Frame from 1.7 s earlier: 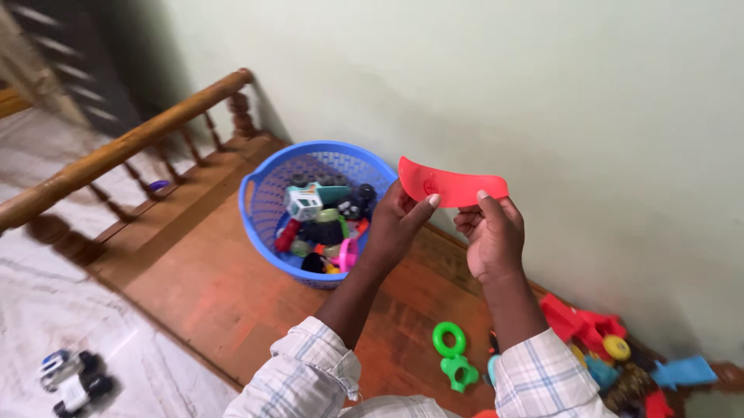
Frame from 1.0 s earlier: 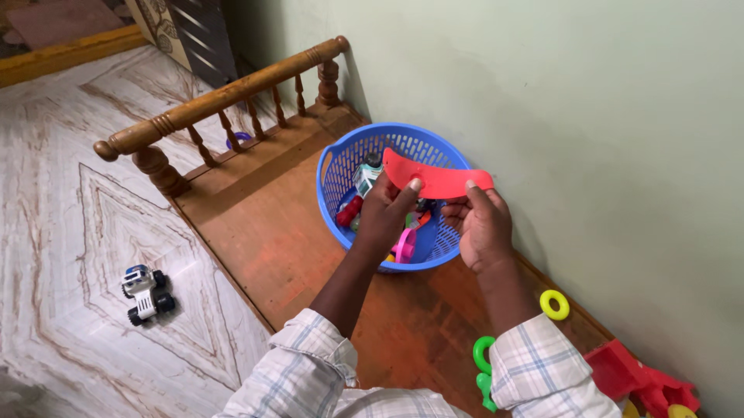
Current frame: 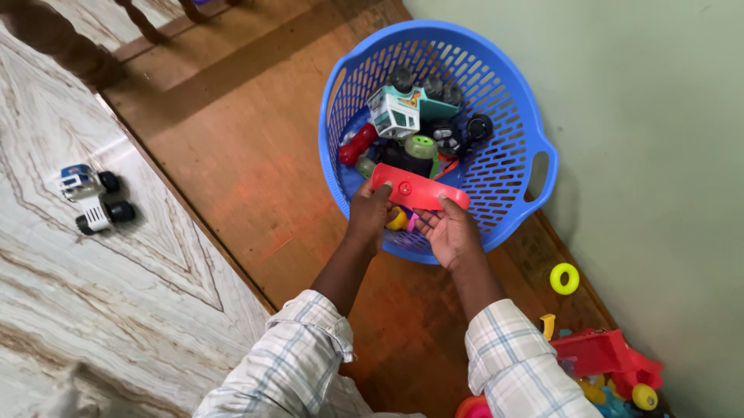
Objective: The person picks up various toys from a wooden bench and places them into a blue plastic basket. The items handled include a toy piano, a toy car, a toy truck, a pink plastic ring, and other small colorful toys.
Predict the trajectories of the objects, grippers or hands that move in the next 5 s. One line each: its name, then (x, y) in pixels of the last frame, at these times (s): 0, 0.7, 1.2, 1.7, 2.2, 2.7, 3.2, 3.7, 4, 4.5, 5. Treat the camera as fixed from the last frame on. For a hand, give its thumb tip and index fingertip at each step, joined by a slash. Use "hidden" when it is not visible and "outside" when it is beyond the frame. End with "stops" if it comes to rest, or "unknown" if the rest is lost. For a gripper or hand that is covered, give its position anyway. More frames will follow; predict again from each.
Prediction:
red curved plastic piece: (418, 192) (414, 195) (380, 173) stops
left hand: (388, 182)/(391, 179) (386, 177)/(391, 174) (357, 173)/(371, 174) (359, 170)/(375, 169) (381, 165)/(400, 162) (409, 170)/(434, 163) (440, 191)/(477, 173) (507, 237)/(544, 223) (555, 274)/(586, 266) (617, 332)/(638, 330) (651, 381)/(665, 389)
right hand: (444, 196)/(434, 193) (435, 201)/(425, 199) (440, 198)/(432, 198) (464, 203)/(452, 203) (494, 212)/(475, 208) (539, 240)/(513, 227) (590, 290)/(552, 264) (647, 358)/(602, 319) (682, 407)/(637, 358) outside/(672, 413) outside

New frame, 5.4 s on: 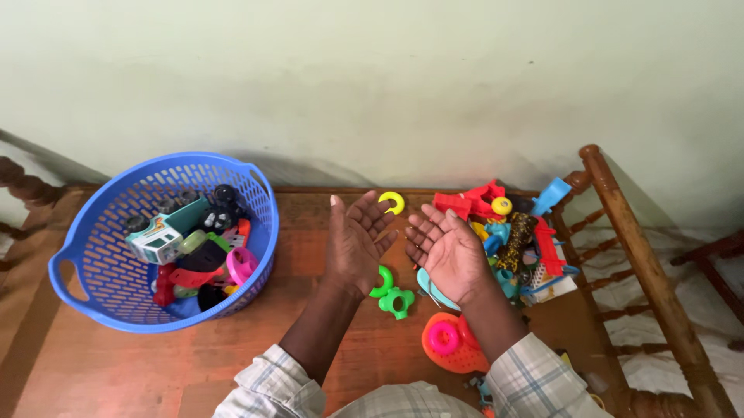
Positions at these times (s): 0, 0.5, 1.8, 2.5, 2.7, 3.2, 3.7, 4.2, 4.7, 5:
pink plastic ring: (443, 338) (443, 338) (443, 338) (443, 338) (443, 338) (443, 338) (443, 338) (428, 317) (439, 312) (465, 291)
left hand: (332, 198)/(376, 194) (387, 200)/(425, 203) (459, 210)/(489, 224) (447, 255)/(462, 268) (439, 271)/(448, 285) (416, 299)/(418, 312) (419, 317)/(410, 318) (418, 333)/(412, 324) (424, 322)/(416, 311) (448, 300)/(445, 293)
right hand: (452, 211)/(425, 208) (494, 223)/(466, 219) (560, 256)/(532, 246) (536, 302)/(518, 296) (521, 318)/(505, 315) (481, 343)/(472, 345) (453, 346)/(448, 352) (437, 341)/(434, 343) (444, 327)/(440, 325) (471, 305)/(463, 301)

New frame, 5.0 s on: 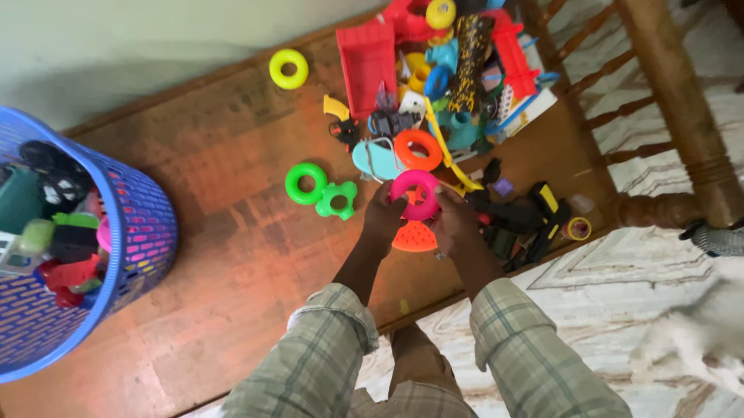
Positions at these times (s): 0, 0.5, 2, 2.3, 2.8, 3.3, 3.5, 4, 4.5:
pink plastic ring: (415, 195) (442, 180) hidden hidden hidden outside outside outside outside
left hand: (405, 196)/(402, 184) (422, 170)/(422, 150) unknown
right hand: (440, 188)/(430, 184) (475, 159)/(458, 151) unknown

